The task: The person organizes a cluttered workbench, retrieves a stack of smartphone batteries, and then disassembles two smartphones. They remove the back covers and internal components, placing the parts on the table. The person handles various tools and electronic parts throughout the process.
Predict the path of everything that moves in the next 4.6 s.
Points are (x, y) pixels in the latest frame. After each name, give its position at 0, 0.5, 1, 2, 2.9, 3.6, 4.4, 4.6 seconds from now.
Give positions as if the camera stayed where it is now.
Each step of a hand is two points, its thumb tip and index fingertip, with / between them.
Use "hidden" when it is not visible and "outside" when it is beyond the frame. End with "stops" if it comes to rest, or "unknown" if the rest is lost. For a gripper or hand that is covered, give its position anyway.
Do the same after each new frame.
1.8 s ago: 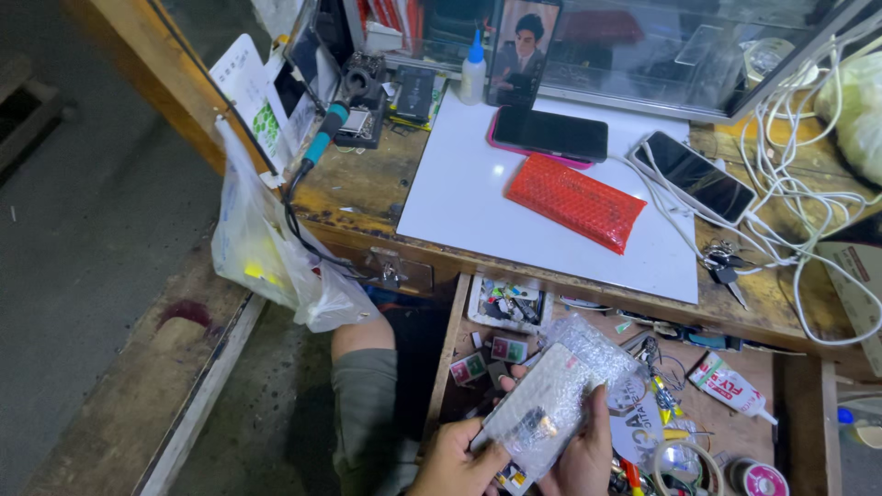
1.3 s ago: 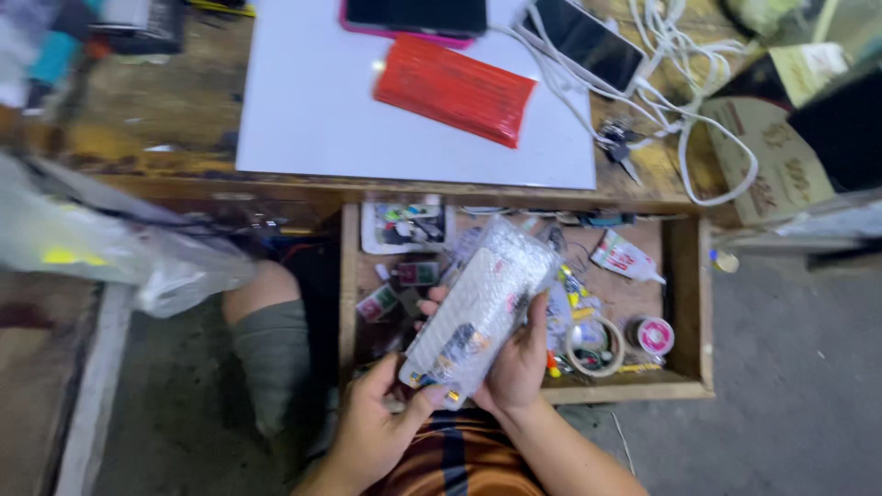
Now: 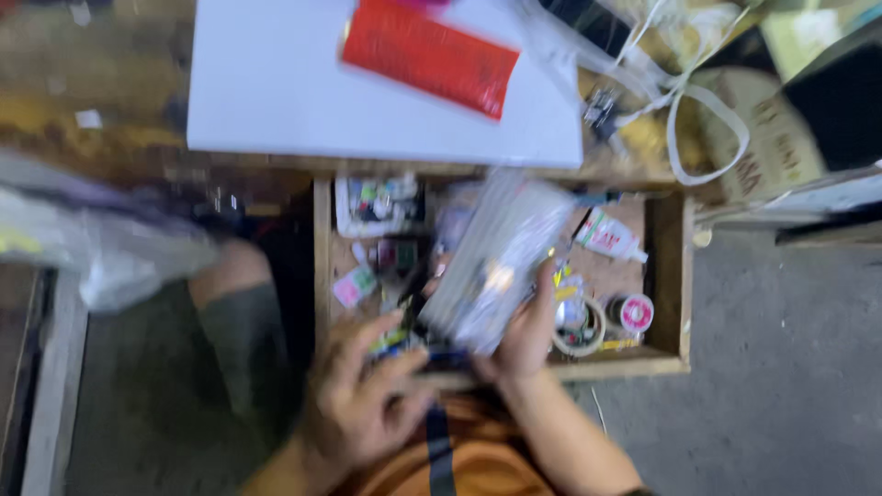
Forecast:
clear bubble-wrap pouch with parts: (496, 262) (543, 267) (547, 276) (536, 267) (537, 280) (529, 304) (521, 311) (500, 327)
metal tweezers: hidden hidden hidden (451, 273) (500, 367) (506, 410) (501, 379) (488, 374)
left hand: (429, 384)/(414, 352) (391, 308)/(393, 295) (433, 287)/(424, 273) (450, 297)/(451, 275) (490, 412)/(492, 387) (470, 489)/(483, 469) (463, 473)/(476, 459) (467, 451)/(478, 422)
right hand: (558, 264)/(463, 246) (609, 267)/(517, 244) (600, 267)/(528, 251) (583, 252)/(514, 238) (587, 264)/(513, 249) (597, 302)/(503, 279) (592, 305)/(485, 294) (567, 317)/(455, 321)

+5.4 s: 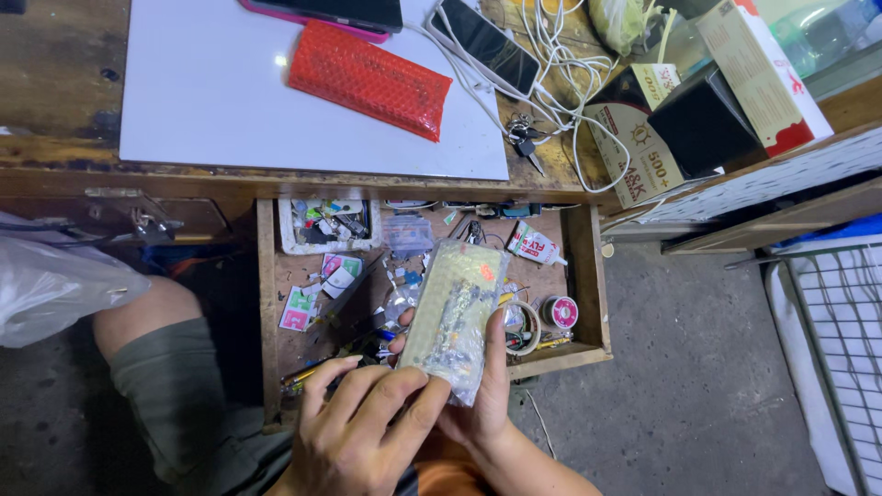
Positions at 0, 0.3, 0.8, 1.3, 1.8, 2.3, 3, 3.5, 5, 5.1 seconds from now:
clear bubble-wrap pouch with parts: (453, 320) (460, 319) (464, 315) (460, 314) (454, 324) (450, 331) (522, 288) (401, 300) hidden hidden
metal tweezers: (446, 344) (447, 345) (447, 351) (447, 351) (444, 355) (446, 349) (377, 317) hidden hidden hidden
left hand: (424, 419)/(437, 379) (419, 415)/(429, 385) (406, 423)/(418, 403) (411, 420)/(425, 403) (413, 415)/(426, 394) (419, 415)/(428, 392) (330, 343)/(295, 301) (348, 343)/(358, 316) unknown
right hand: (508, 311)/(414, 312) (518, 310)/(423, 310) (524, 309)/(434, 298) (518, 306)/(423, 306) (514, 317)/(417, 313) (509, 323)/(406, 327) (544, 298)/(511, 262) (428, 330)/(412, 303) (396, 126)/(418, 68) (397, 126)/(420, 64)

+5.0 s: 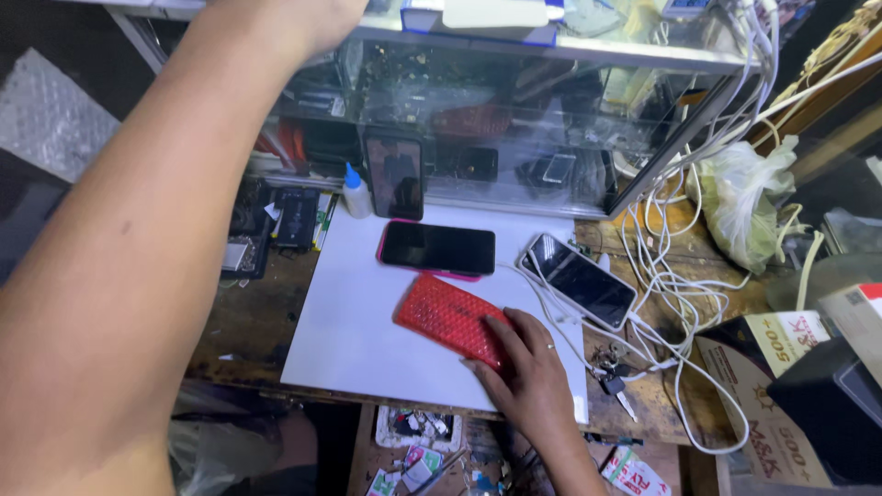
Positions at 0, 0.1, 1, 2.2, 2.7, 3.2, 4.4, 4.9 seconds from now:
red bubble-wrap pouch: (455, 320) (452, 322) (452, 350) (426, 280) hidden hidden hidden hidden
right hand: (470, 366)/(492, 317) (470, 367)/(493, 316) (465, 399)/(484, 333) (482, 407)/(541, 329) (487, 380)/(510, 339) (487, 379)/(503, 346) (484, 381)/(496, 357) (481, 378)/(492, 357)

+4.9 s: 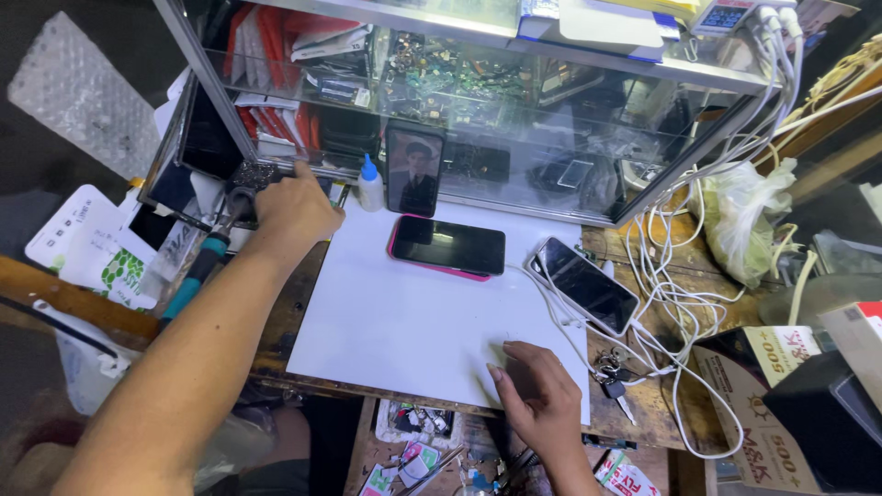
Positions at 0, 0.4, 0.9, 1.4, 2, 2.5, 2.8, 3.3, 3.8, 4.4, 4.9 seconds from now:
stack of phone batteries: (328, 197) (337, 200) (334, 196) (335, 190) (383, 276) (374, 278) (377, 280) (376, 285) (442, 320) (502, 336) (511, 343)
left hand: (341, 218)/(291, 166) (341, 225)/(300, 170) (344, 223)/(290, 159) (343, 221)/(298, 172) (402, 298)/(359, 254) (401, 297)/(362, 261) (404, 300)/(365, 261) (408, 305)/(362, 259) (458, 326)/(412, 273) (474, 360)/(466, 317) (458, 337)/(455, 309)
right hand: (496, 370)/(509, 350) (498, 368)/(511, 349) (498, 367)/(510, 347) (499, 367)/(510, 349) (642, 251)/(694, 217) (730, 27)/(764, 22) unknown

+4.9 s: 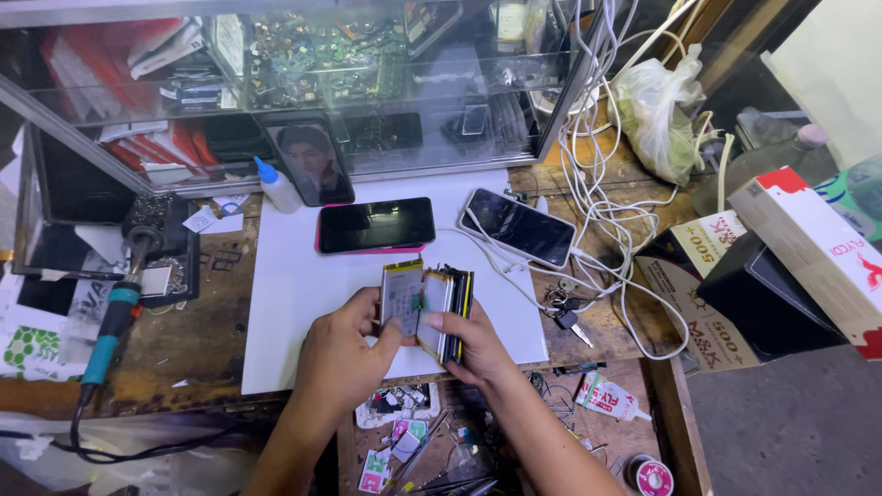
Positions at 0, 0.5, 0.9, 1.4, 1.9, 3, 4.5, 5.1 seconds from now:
silver phone battery with gold edge: (401, 298) (405, 341) (360, 202) outside outside outside outside hidden
grey phone battery: hidden hidden hidden hidden hidden (408, 305) hidden outside
left hand: (398, 319)/(391, 291) (392, 338)/(405, 301) (328, 216)/(318, 191) outside (351, 61)/(329, 13) (418, 356)/(402, 263) unknown
right hand: (434, 316)/(417, 291) (433, 333)/(405, 301) (465, 301)/(424, 283) (463, 299)/(424, 279) (462, 293)/(421, 275) (443, 304)/(416, 290) (454, 300)/(428, 276) (454, 301)/(426, 276)

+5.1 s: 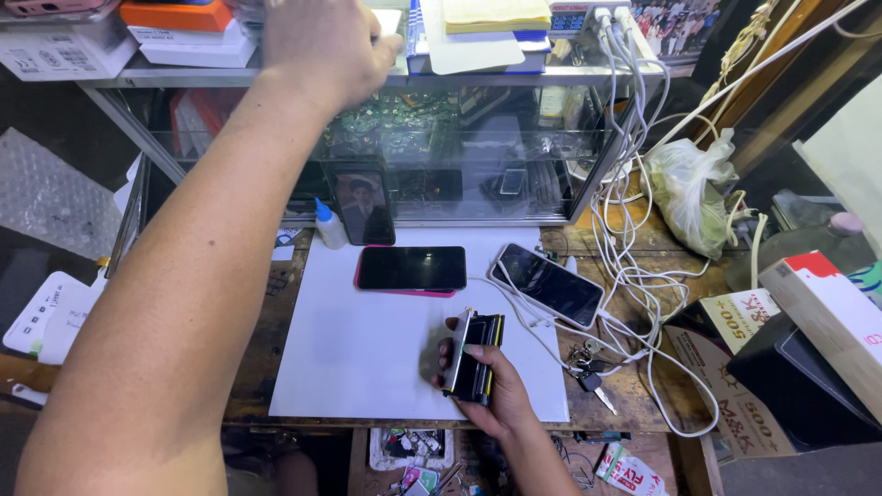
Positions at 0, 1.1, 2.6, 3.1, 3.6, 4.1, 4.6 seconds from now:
silver phone battery with green tab: hidden (435, 365) outside hidden hidden hidden hidden
black phone battery: hidden hidden hidden hidden hidden (451, 362) (388, 206)
left hand: (392, 44)/(363, 49) (423, 358)/(432, 328) outside (357, 103)/(348, 103) (425, 190)/(411, 173) (455, 412)/(450, 314) (389, 226)/(394, 202)
right hand: (475, 351)/(451, 324) (472, 353)/(439, 340) (485, 336)/(449, 321) (482, 338)/(446, 321) (478, 343)/(448, 322) (471, 343)/(441, 339) (489, 331)/(435, 332)

